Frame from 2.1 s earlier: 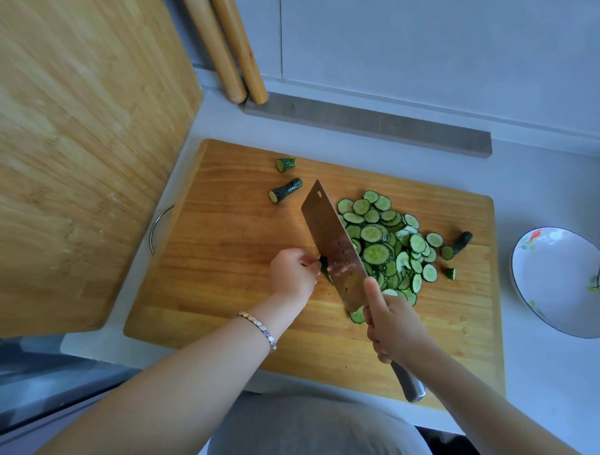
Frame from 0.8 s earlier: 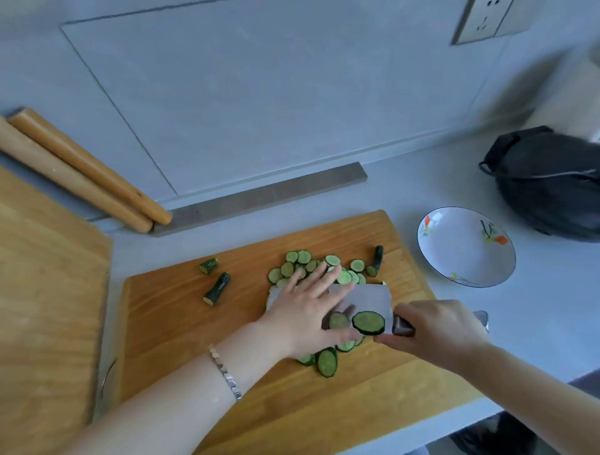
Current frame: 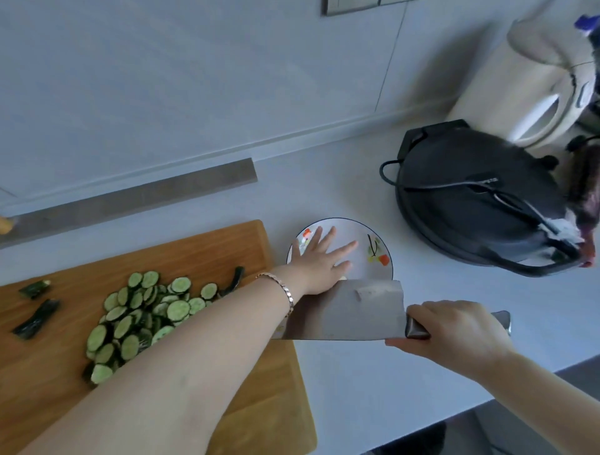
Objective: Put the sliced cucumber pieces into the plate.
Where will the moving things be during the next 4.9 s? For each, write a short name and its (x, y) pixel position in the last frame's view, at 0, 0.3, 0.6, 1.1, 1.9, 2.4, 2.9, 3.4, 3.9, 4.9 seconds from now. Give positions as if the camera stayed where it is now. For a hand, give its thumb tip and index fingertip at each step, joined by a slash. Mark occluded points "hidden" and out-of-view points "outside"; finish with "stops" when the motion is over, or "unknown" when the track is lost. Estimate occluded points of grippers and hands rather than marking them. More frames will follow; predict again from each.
steel cleaver: (352, 311) (354, 289) (286, 268) (245, 325) (218, 331) (199, 337) (222, 334) (341, 296) (383, 273) (383, 254)
pile of cucumber slices: (141, 317) (141, 317) (141, 317) (141, 317) (141, 334) (137, 334) (164, 331) (299, 280) (348, 262) (343, 252)
left hand: (347, 261)/(355, 241) (300, 225)/(306, 223) (162, 291)/(162, 267) (128, 358)/(110, 326) (160, 351)/(146, 310) (186, 329)/(177, 305) (203, 320)/(203, 300) (321, 275)/(319, 261) (376, 270)/(364, 248) (366, 274)/(359, 277)
right hand: (386, 325)/(429, 336) (385, 314)/(425, 326) (305, 308)/(320, 341) (274, 359)/(275, 393) (237, 357)/(232, 392) (208, 364)/(205, 397) (234, 366)/(229, 404) (351, 328)/(347, 362) (398, 302)/(398, 329) (400, 286)/(399, 312)

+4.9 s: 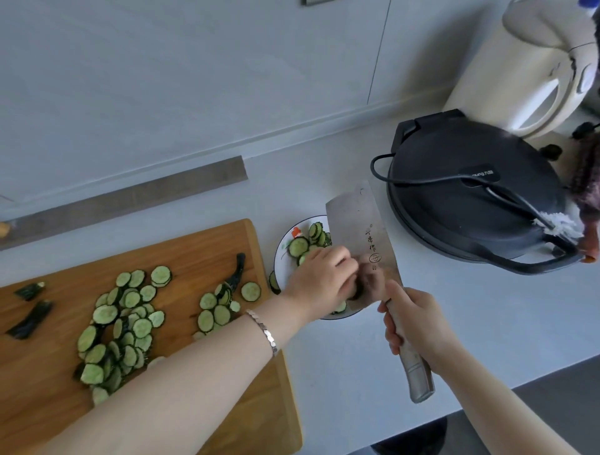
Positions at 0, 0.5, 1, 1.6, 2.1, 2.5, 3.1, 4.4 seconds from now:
steel cleaver: (367, 253) (367, 254) (367, 248) (360, 253) (374, 255) (328, 293) (301, 336) (301, 343)
pile of cucumber slices: (317, 253) (323, 280) stops
left hand: (350, 274)/(344, 276) (306, 302)/(298, 282) (277, 289)/(267, 261) (280, 286)/(289, 267) (318, 273)/(307, 246) (233, 317)/(198, 290) (219, 341)/(212, 327) (216, 317)/(216, 297)
right hand: (384, 285)/(383, 312) (385, 285)/(384, 308) (387, 280)/(386, 303) (376, 285)/(378, 309) (393, 285)/(391, 313) (356, 320)/(356, 355) (330, 367)/(332, 401) (333, 371)/(341, 408)

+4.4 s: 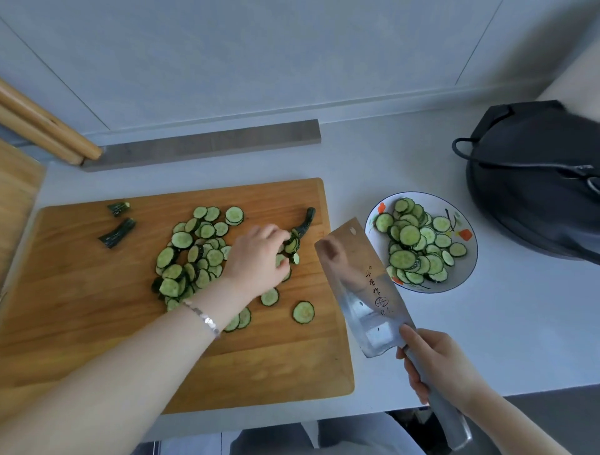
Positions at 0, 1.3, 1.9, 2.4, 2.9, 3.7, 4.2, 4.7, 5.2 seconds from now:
steel cleaver: (368, 296) (336, 293) (244, 302) (238, 302) (401, 275) (469, 263) (476, 241) (479, 208) (536, 213)
left hand: (288, 258)/(289, 241) (268, 258)/(267, 236) (216, 278)/(209, 246) (241, 275)/(238, 249) (399, 238)/(391, 209) (473, 217)/(460, 201) (444, 228)/(438, 218) (491, 247)/(497, 231) (438, 327)/(443, 312)
right hand: (399, 326)/(403, 361) (353, 331)/(349, 363) (252, 331)/(247, 360) (240, 329)/(235, 355) (397, 303)/(389, 328) (477, 279)/(474, 302) (501, 275)/(497, 299) (499, 253)/(494, 275) (556, 257)/(547, 280)

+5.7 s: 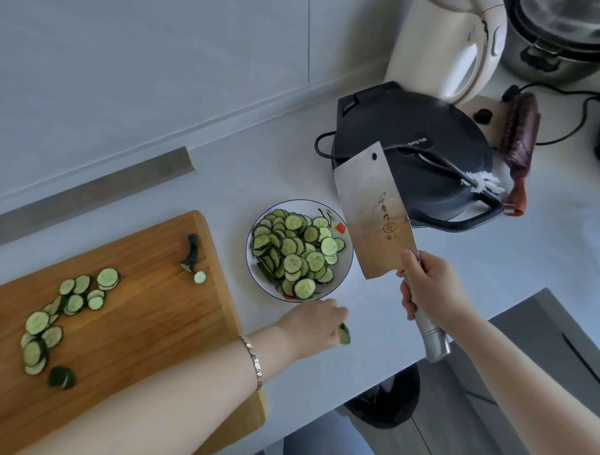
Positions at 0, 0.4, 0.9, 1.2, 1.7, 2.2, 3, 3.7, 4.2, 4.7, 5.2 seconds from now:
steel cleaver: (378, 218) (361, 219) (184, 284) (134, 301) (115, 307) (82, 344) (266, 275) (342, 253) (354, 229) (342, 218) (167, 261)
left hand: (331, 322)/(332, 316) (280, 251)/(278, 243) (61, 326)/(51, 305) (31, 343)/outside (1, 335)/(19, 309) (28, 325)/(42, 300) (256, 238)/(233, 215) (345, 212)/(343, 203) (318, 230)/(315, 221) (304, 255)/(305, 251) (48, 310)/(49, 295)
right hand: (402, 254)/(399, 278) (384, 256)/(382, 279) (211, 307)/(222, 331) (155, 320)/(162, 344) (138, 323)/(147, 343) (94, 373)/(100, 393) (273, 305)/(275, 327) (359, 278)/(361, 302) (375, 265)/(377, 287) (360, 254)/(360, 275) (192, 287)/(202, 309)

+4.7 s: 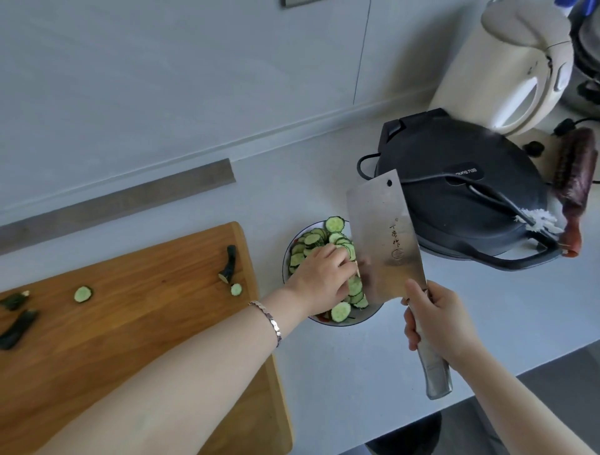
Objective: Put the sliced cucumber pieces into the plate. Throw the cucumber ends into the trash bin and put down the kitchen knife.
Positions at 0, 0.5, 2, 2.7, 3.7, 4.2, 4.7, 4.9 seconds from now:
steel cleaver: (387, 246) (211, 273) (369, 261) (255, 291) (101, 321) (88, 336) (228, 381) outside
long cucumber end: (16, 329) (16, 329) (16, 329) (16, 329) (75, 312) (84, 310) (215, 333) (351, 414)
curved dark cucumber end: (229, 264) (229, 264) (229, 264) (225, 265) (88, 292) (84, 301) (223, 309) (350, 379)
tiny cucumber end: (236, 289) (236, 289) (236, 289) (229, 290) (89, 309) (99, 300) (242, 323) (376, 407)
left hand: (343, 278)/(344, 274) (94, 308)/(96, 293) (315, 266)/(314, 246) (141, 295)/(138, 275) (57, 300)/(55, 283) (85, 307)/(94, 296) (240, 336)/(237, 313) (383, 423)/(377, 389)
right hand: (405, 284)/(404, 307) (233, 301)/(241, 324) (381, 308)/(389, 336) (262, 322)/(266, 343) (111, 351)/(115, 371) (91, 370)/(93, 392) (221, 427)/outside outside

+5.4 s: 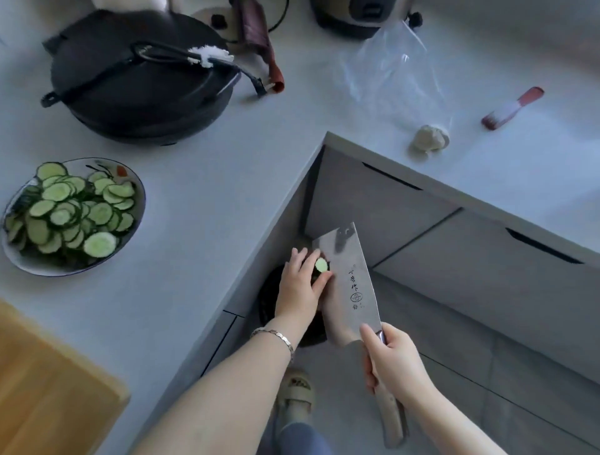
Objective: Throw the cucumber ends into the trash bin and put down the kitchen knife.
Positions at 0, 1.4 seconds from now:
steel cleaver: (349, 291) outside
left hand: (328, 268)/(316, 249) outside
right hand: (362, 329)/(378, 349) outside

